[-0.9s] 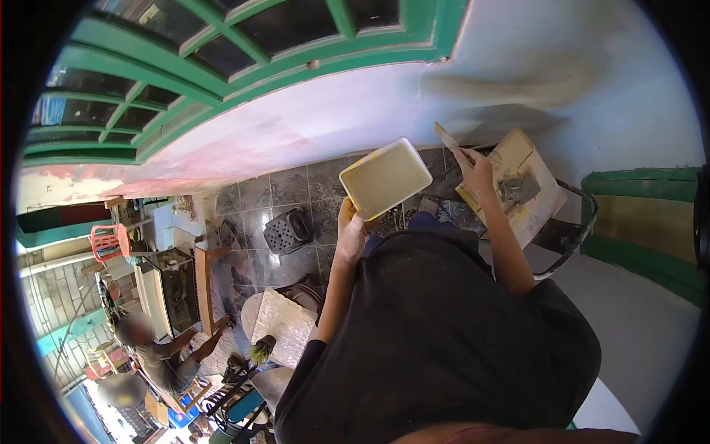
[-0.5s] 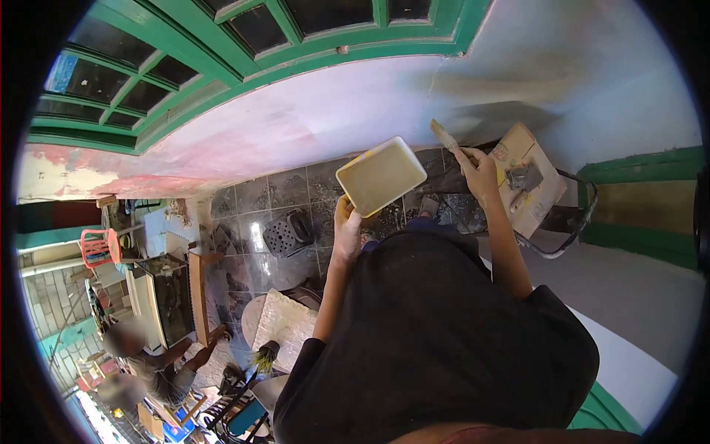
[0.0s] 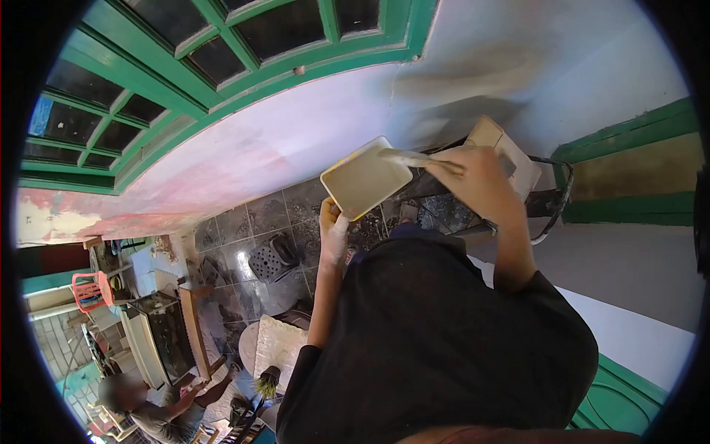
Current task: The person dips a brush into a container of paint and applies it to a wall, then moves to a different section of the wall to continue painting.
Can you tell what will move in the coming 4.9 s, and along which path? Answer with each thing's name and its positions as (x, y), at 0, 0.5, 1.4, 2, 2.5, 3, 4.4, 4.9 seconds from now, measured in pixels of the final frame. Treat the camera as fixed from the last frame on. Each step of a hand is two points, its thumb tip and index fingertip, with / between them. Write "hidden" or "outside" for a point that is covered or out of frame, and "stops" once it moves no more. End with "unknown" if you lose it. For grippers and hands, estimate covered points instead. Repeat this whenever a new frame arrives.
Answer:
yellow rectangular paint container: (365, 179) (399, 175) (419, 180) (425, 181) (430, 178) (434, 178) (440, 180) (434, 181)
paintbrush with red-tipped handle: (417, 161) (390, 191) (441, 181) (437, 190) (480, 174) (476, 180) (491, 179) (489, 184)
left hand: (349, 205)/(347, 194) (383, 203)/(375, 191) (403, 203)/(396, 190) (406, 203)/(401, 189) (413, 200)/(404, 188) (418, 201)/(408, 187) (419, 194)/(412, 182) (411, 195)/(405, 183)
right hand: (433, 166)/(433, 159) (402, 202)/(402, 199) (432, 185)/(432, 175) (435, 199)/(428, 189) (470, 172)/(475, 178) (466, 179)/(475, 184) (478, 179)/(485, 187) (481, 179)/(484, 185)

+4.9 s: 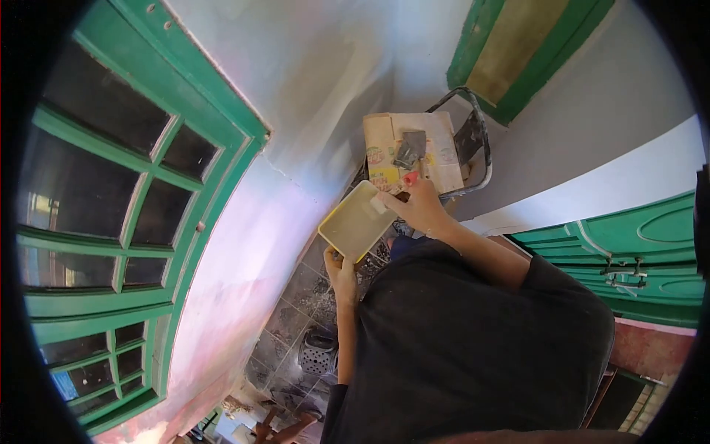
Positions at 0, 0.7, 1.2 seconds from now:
yellow rectangular paint container: (358, 221) (339, 255) (318, 295)
paintbrush with red-tipped handle: (393, 192) (366, 230) (337, 267)
left hand: (350, 249)/(340, 242) (335, 283)/(328, 274) (322, 323)/(317, 311)
right hand: (382, 196)/(391, 194) (355, 234)/(359, 228) (328, 271)/(332, 268)

